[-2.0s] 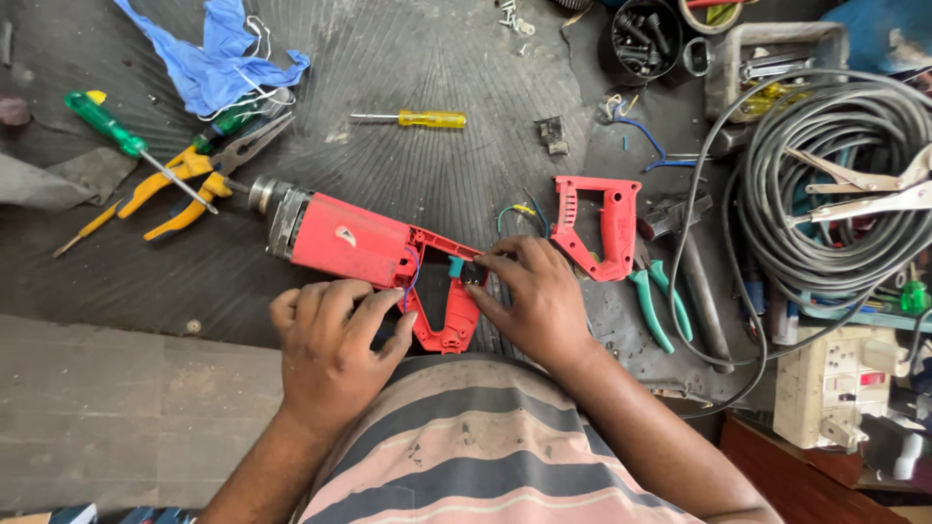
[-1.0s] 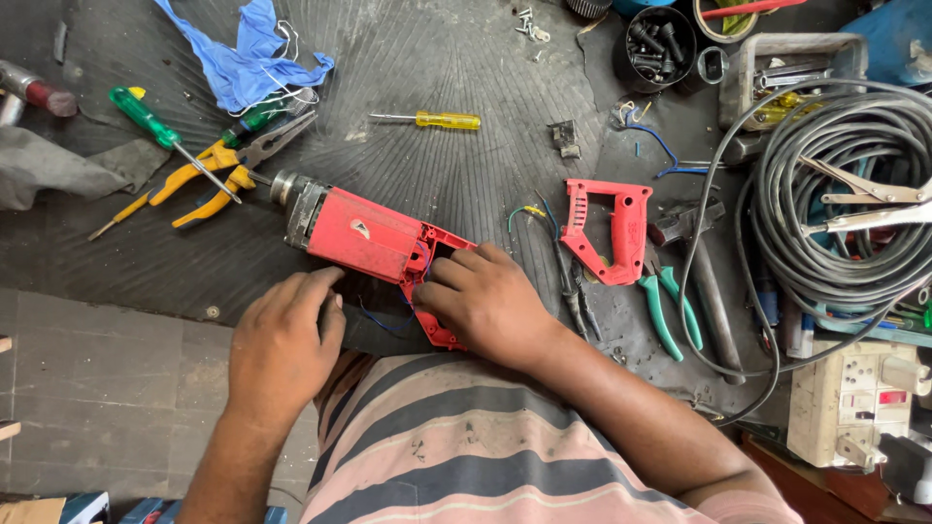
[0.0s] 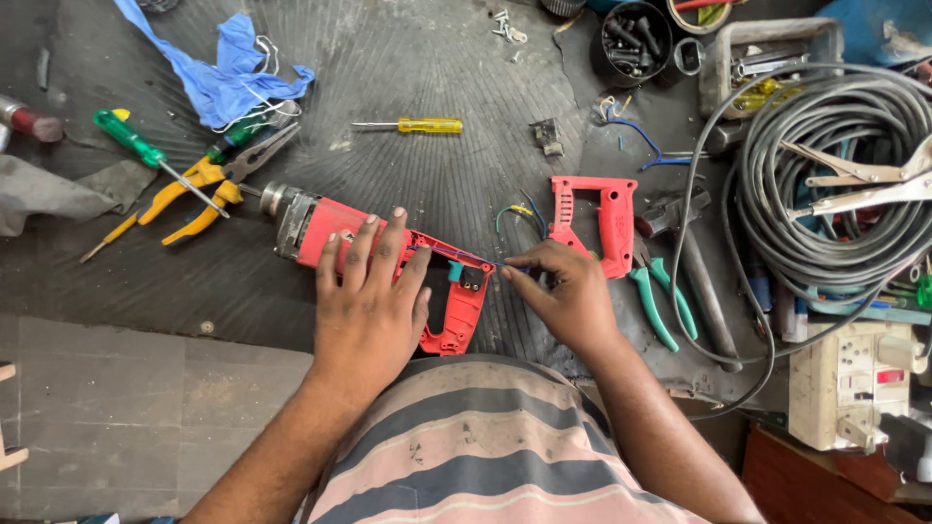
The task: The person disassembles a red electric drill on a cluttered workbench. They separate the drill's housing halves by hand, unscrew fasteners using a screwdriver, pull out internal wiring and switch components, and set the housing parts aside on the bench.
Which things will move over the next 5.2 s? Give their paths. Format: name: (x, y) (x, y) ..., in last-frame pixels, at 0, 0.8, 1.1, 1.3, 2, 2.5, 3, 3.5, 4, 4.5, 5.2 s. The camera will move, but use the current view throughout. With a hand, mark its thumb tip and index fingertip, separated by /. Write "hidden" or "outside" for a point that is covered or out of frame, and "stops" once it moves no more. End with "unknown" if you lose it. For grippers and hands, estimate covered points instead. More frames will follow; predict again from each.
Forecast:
thin blue wire: (473, 259) (479, 254) (485, 251) (471, 257) (464, 257) (436, 248) (435, 247) (436, 249) (436, 252) (458, 256) (482, 274)
left hand: (425, 295)/(421, 248) (406, 293)/(407, 250) (412, 299)/(415, 251) (412, 298)/(417, 247) (413, 291)/(425, 245) (406, 284)/(421, 245) (407, 285)/(419, 249) (413, 287)/(423, 243) (409, 285)/(431, 249) (423, 283)/(438, 249) (462, 303)/(465, 262)
right hand: (509, 275)/(511, 263) (507, 266)/(517, 259) (513, 262)/(520, 258) (505, 274)/(513, 268) (473, 277)/(490, 267) (447, 275)/(447, 258) (450, 279)/(446, 250) (443, 280)/(446, 251) (460, 293)/(458, 258) (471, 321)/(472, 260) (497, 298)/(496, 280)

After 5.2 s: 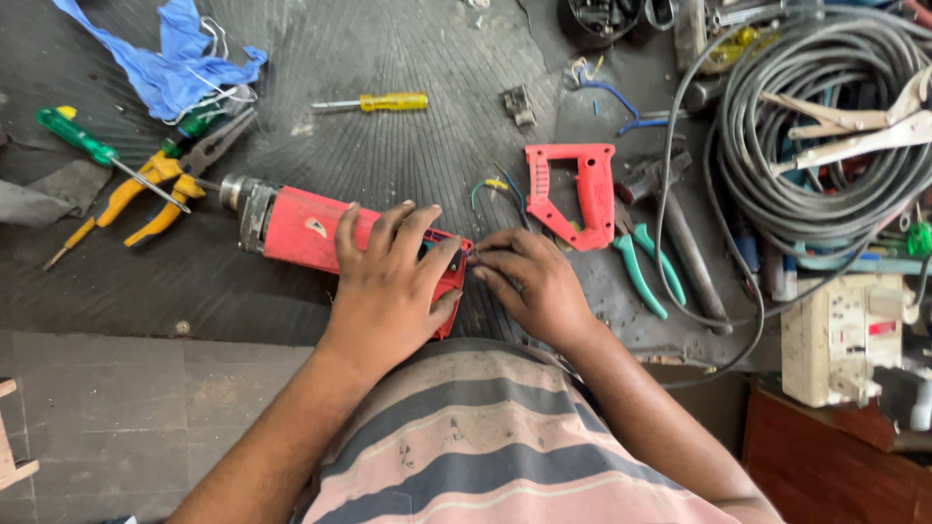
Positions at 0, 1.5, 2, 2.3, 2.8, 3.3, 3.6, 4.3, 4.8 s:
thin blue wire: (463, 253) (442, 292) (445, 290) hidden hidden hidden hidden hidden hidden
left hand: (444, 284)/(442, 242) (446, 277)/(458, 252) (446, 277)/(457, 249) (445, 270)/(455, 241) (445, 281)/(459, 256) stops
right hand: (480, 277)/(477, 259) (447, 305)/(455, 294) (447, 305)/(457, 295) (443, 305)/(449, 296) (435, 306)/(443, 297) stops

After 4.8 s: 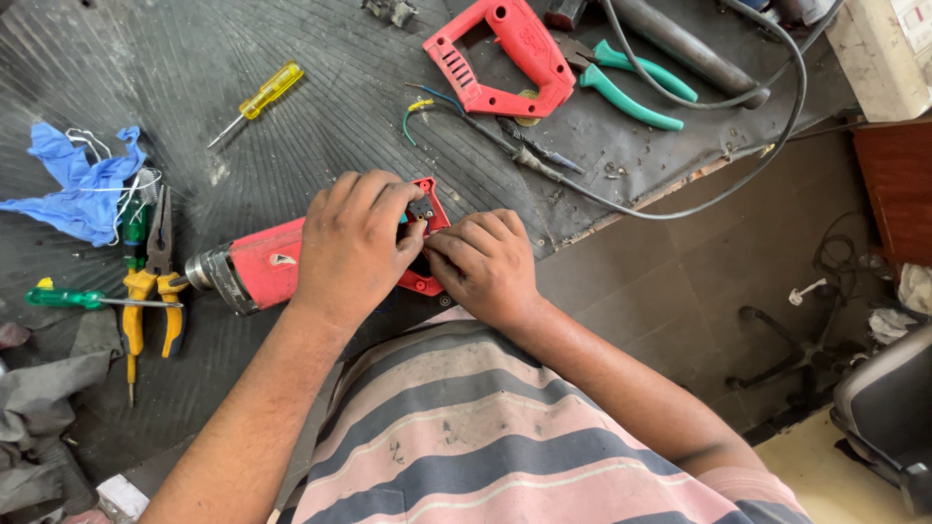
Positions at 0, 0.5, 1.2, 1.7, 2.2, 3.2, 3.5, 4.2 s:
right hand: (429, 254)/(431, 241) (431, 259)/(429, 242) (448, 224)/(441, 203) (450, 221)/(442, 203) (443, 232)/(441, 207) (439, 234)/(435, 213) (440, 237)/(435, 214) (435, 238)/(432, 220)

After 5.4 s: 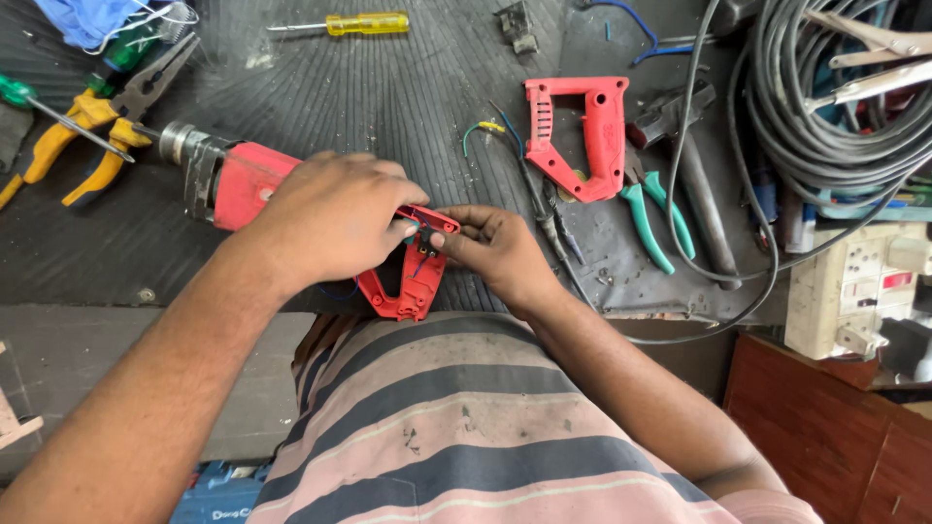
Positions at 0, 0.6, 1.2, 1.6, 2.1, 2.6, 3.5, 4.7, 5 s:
red electric drill: (299, 204) (310, 222) (297, 236) (294, 240) (303, 207) (299, 191) (307, 187) (319, 189) (319, 188)
black and teal trigger switch: (425, 237) (427, 254) (386, 295) (386, 308) (415, 256) (424, 214) (425, 209) stops
thin blue wire: (419, 266) (419, 266) (419, 266) (419, 266) (419, 266) (419, 266) (419, 266) (445, 232) (447, 231)
left hand: (407, 227)/(413, 207) (367, 206)/(387, 167) (301, 195)/(302, 173) (308, 200)/(305, 187) (316, 151)/(313, 147) (309, 123)/(305, 127) (309, 124)/(304, 122) (434, 249)/(426, 239) (442, 242)/(428, 233)
right hand: (440, 238)/(429, 221) (443, 265)/(442, 238) (405, 317)/(384, 286) (402, 329)/(386, 299) (428, 269)/(402, 246) (443, 222)/(401, 207) (440, 217)/(404, 208) (454, 236)/(459, 220) (456, 237)/(459, 222)

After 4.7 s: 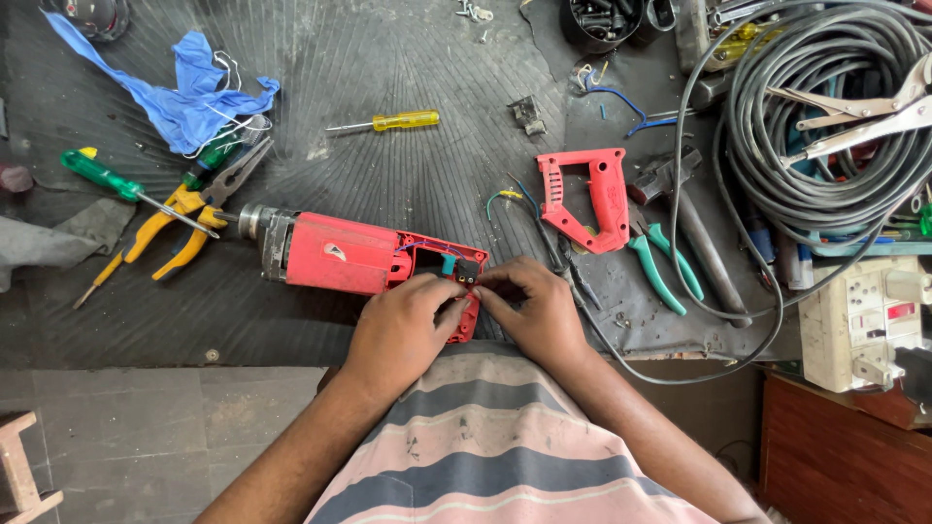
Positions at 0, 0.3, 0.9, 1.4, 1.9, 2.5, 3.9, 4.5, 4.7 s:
small yellow screwdriver: (387, 122) (387, 122) (387, 122) (398, 125) (469, 224) (474, 213) (486, 214) stops
green-handled screwdriver: (137, 194) (137, 194) (137, 194) (137, 194) (137, 194) (135, 172) (493, 274) (497, 250) (503, 262)
left hand: (463, 306)/(455, 297) (471, 299)/(457, 292) (466, 297)/(457, 290) (470, 310)/(459, 301) (296, 233)/(287, 221) (175, 171)/(147, 182) (476, 279)/(482, 260) (474, 274)/(476, 254) (473, 278)/(473, 252)
right hand: (480, 293)/(484, 279) (482, 294)/(484, 280) (478, 257)/(479, 242) (442, 149)/(441, 131) (513, 250)/(514, 228) (505, 259)/(506, 245) (503, 272)/(497, 242) (486, 274)/(489, 254) (480, 280)/(478, 259)

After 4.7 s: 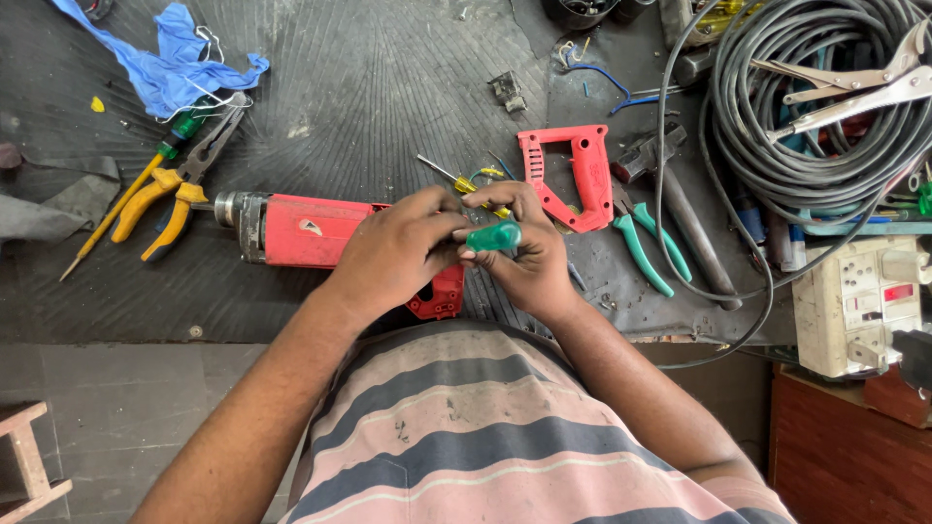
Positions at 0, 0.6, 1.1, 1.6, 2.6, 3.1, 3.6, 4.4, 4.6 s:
thin blue lead wire: (379, 318) (379, 318) (379, 318) (379, 318) (379, 318) (405, 327) (431, 337) (396, 277) (405, 275)
green-handled screwdriver: (485, 240) (487, 243) (487, 222) (487, 214) (420, 124) (376, 142) stops
left hand: (457, 258)/(457, 232) (442, 251)/(464, 229) (458, 249)/(465, 228) (461, 248)/(456, 224) (410, 181)/(415, 153) (428, 287)/(432, 271) (417, 346)/(430, 345) (384, 250)/(391, 225) (412, 267)/(414, 245)
right hand: (463, 259)/(460, 238) (458, 257)/(452, 239) (465, 245)/(469, 229) (465, 241)/(465, 223) (457, 273)/(459, 261) (469, 320)/(470, 302) (429, 352)/(431, 339) (442, 279)/(445, 263) (443, 278)/(449, 266)

